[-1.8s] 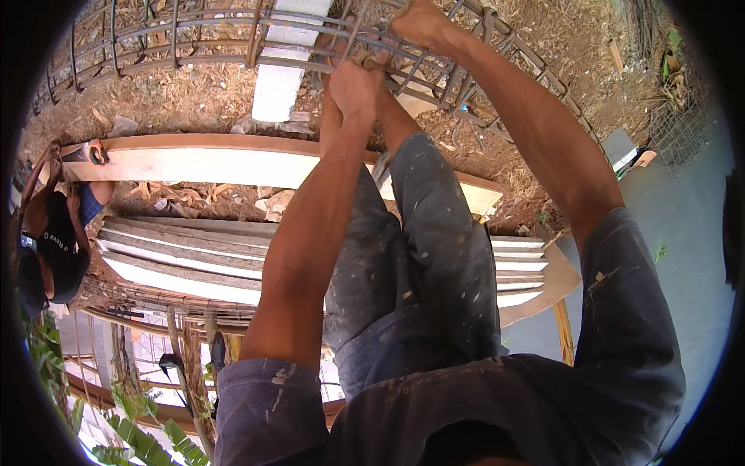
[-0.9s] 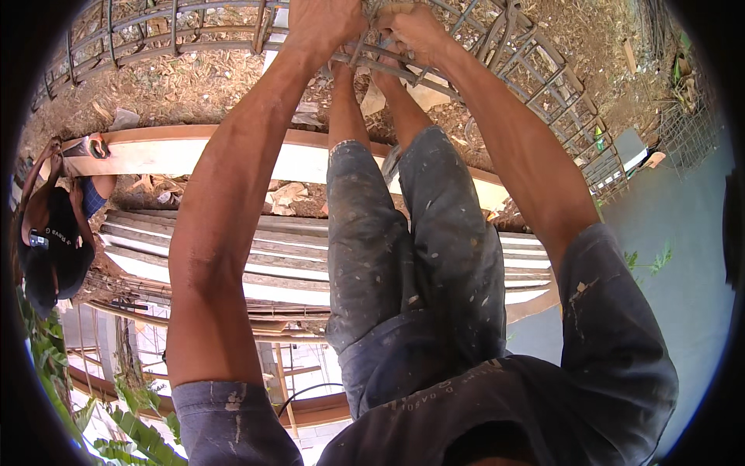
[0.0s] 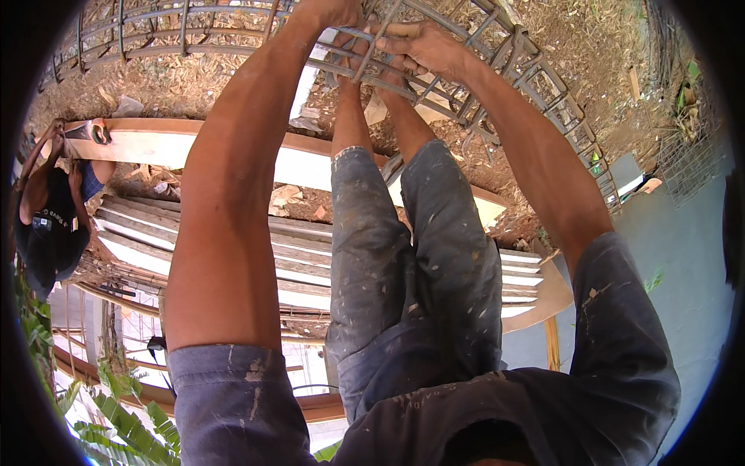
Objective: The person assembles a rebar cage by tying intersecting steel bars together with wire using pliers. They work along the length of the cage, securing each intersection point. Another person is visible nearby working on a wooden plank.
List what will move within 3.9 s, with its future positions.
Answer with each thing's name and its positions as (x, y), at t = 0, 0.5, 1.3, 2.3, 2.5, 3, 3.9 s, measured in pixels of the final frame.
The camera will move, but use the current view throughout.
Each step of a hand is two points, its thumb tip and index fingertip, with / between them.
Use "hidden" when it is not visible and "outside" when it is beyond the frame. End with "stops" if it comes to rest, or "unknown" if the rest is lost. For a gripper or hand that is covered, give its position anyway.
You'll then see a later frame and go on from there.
long steel pliers: (504, 56) (504, 56) (504, 56) (504, 56) (504, 56) (511, 62) (436, 33)
thin tie wire: (370, 33) (354, 42) (380, 47) (396, 27) (402, 43) (417, 66) hidden
left hand: (352, 17)/(338, 16) (348, 52)/(346, 39) (365, 44)/(373, 28) (398, 44)/(376, 18) (393, 40)/(382, 12) (407, 78)/(414, 50) (443, 65)/(437, 51)
right hand: (375, 47)/(373, 38) (371, 42)/(380, 48) (389, 59)/(378, 54) (402, 19)/(402, 10) (414, 50)/(416, 46) (478, 81)/(530, 68) (476, 57)/(454, 15)

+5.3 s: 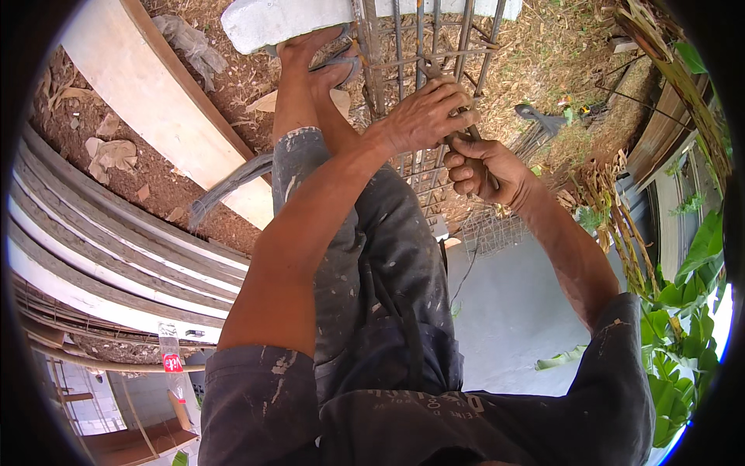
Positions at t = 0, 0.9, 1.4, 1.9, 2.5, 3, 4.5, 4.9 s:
long steel pliers: (461, 126) (482, 122) (450, 137) (445, 129) (431, 141) hidden (522, 107) (522, 107)
thin tie wire: (471, 250) (478, 258) (482, 262) hidden hidden (432, 123) outside outside
left hand: (455, 125)/(475, 112) (466, 120)/(480, 101) (437, 142)/(448, 137) (434, 134)/(437, 130) (400, 135)/(407, 129) (413, 115)/(427, 104) outside outside
right hand: (457, 137)/(446, 145) (490, 137)/(501, 113) (449, 153)/(432, 159) (436, 157)/(446, 152) (411, 163)/(433, 141) (442, 142)/(437, 126) outside outside

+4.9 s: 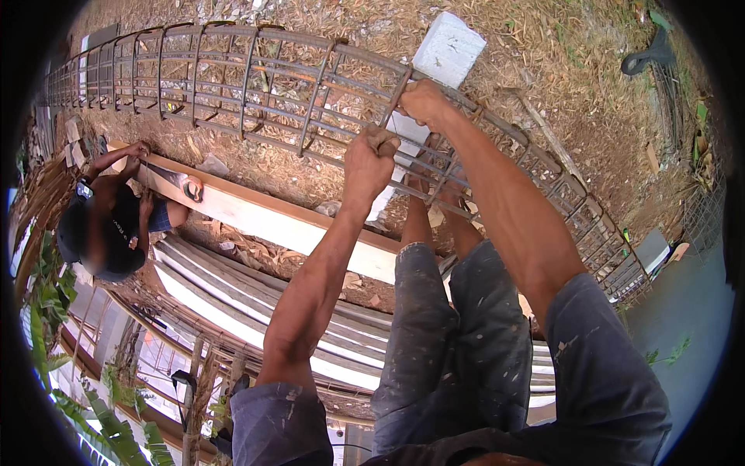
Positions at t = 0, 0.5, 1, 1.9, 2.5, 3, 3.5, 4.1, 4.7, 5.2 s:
long steel pliers: (521, 165) (521, 165) (521, 165) (521, 165) (521, 165) (521, 165) (521, 165) (565, 208) (376, 107) (351, 105)
thin tie wire: (391, 119) (381, 95) (384, 109) (398, 106) (397, 90) (416, 114) (393, 247) (416, 215) (439, 182) (433, 216)
left hand: (393, 142)/(394, 139) (371, 75)/(370, 72) (371, 109)/(371, 101) (386, 108)/(387, 98) (401, 104)/(389, 80) (394, 108)/(391, 86) (389, 244)/(383, 234) (387, 123)/(380, 127) (430, 138)/(438, 128) (421, 137)/(435, 130)
right hand: (398, 101)/(397, 108) (388, 102)/(393, 100) (397, 98)/(403, 105) (401, 107)/(404, 105) (405, 86)/(407, 79) (440, 122)/(438, 135) (522, 206)/(508, 186) (553, 204)/(552, 174) (474, 144)/(472, 118) (482, 148)/(471, 103)

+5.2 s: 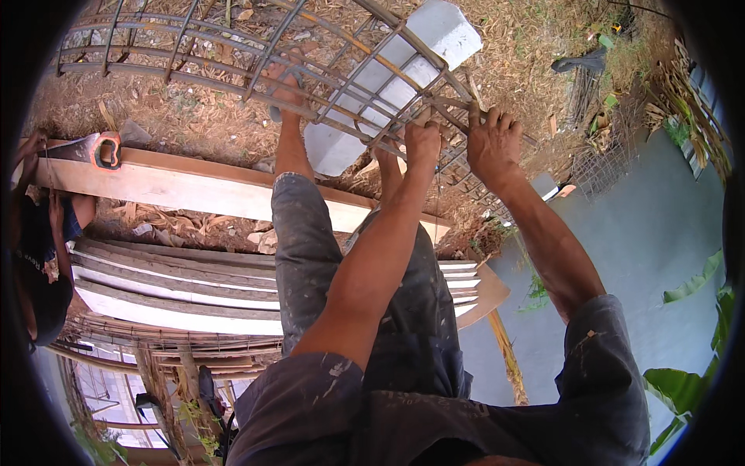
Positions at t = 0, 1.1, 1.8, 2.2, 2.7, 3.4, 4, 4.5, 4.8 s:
long steel pliers: (456, 113) (468, 109) (459, 139) (459, 139) (456, 139) (448, 127) (434, 148) (455, 159) (469, 157)
thin tie wire: (439, 181) hidden hidden hidden hidden hidden (403, 138) (373, 207) (401, 209)
left hand: (435, 118)/(439, 112) (453, 88)/(458, 95) (449, 102)/(445, 111) (448, 104)/(445, 114) (448, 101)/(447, 110) (452, 110)/(448, 118) (404, 108)/(395, 109) (378, 119)/(380, 124) (400, 121)/(402, 131)
right hand: (483, 138)/(478, 102) (498, 136)/(495, 122) (462, 161)/(457, 168) (455, 156)/(450, 161) (462, 157)/(452, 169) (453, 174)/(461, 164) (433, 164)/(414, 174) (444, 179)/(458, 165) (434, 172)/(445, 160)

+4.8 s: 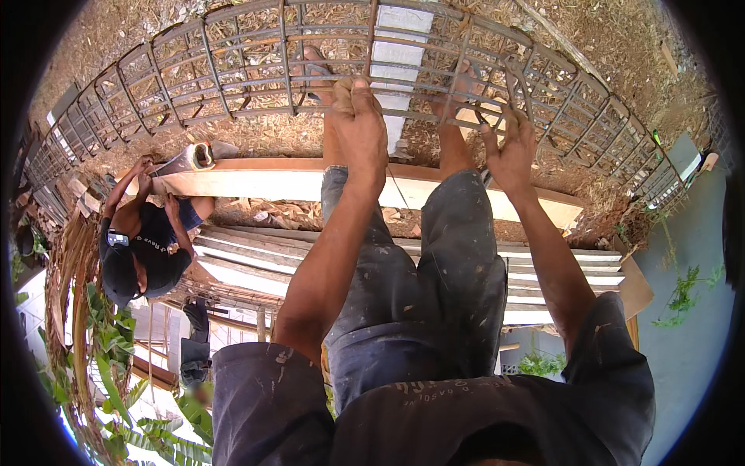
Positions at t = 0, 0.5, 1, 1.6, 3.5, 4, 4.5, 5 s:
thin tie wire: (396, 184) (322, 98) (319, 150) (338, 182) (376, 87) (366, 97) (349, 148) (365, 112)
left hand: (356, 82)/(368, 91) (293, 105)/(299, 105) (300, 151)/(308, 151) (315, 194)/(323, 184) (370, 98)/(360, 97) (365, 86)/(369, 90) (376, 92)/(370, 97) (362, 93)/(357, 98)
right hand: (480, 130)/(497, 113) (349, 108)/(352, 105) (338, 159)/(338, 149) (371, 187)/(362, 176) (379, 87)/(377, 78) (370, 121)/(366, 95) (366, 143)/(375, 118) (508, 114)/(529, 84)

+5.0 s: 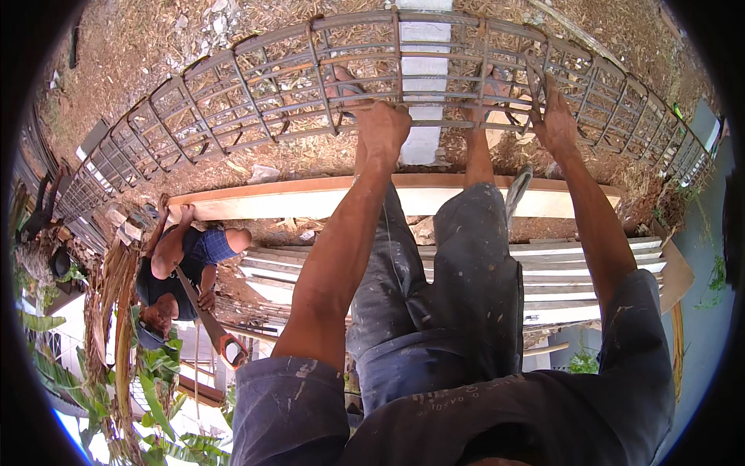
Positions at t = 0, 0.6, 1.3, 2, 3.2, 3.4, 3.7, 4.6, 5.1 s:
long steel pliers: (537, 91) (437, 136) (441, 141) (459, 93) (440, 132) (451, 143) (424, 142) (437, 66) (432, 84)
thin tie wire: (402, 126) (415, 108) (424, 105) (430, 98) (439, 105) (502, 240) (422, 110) (360, 124) (374, 3)
left hand: (396, 108)/(392, 113) (410, 105)/(413, 108) (420, 105)/(422, 103) (437, 80)/(454, 77) (465, 112)/(466, 124) (434, 112)/(441, 121) (424, 117)/(421, 118) (334, 113)/(361, 118) (291, 20)/outside
right hand: (535, 110)/(550, 77) (451, 161)/(452, 133) (451, 146)/(458, 138) (515, 112)/(501, 82) (460, 176)/(462, 183) (455, 170)/(462, 191) (436, 163)/(431, 184) (438, 105)/(455, 88) outside

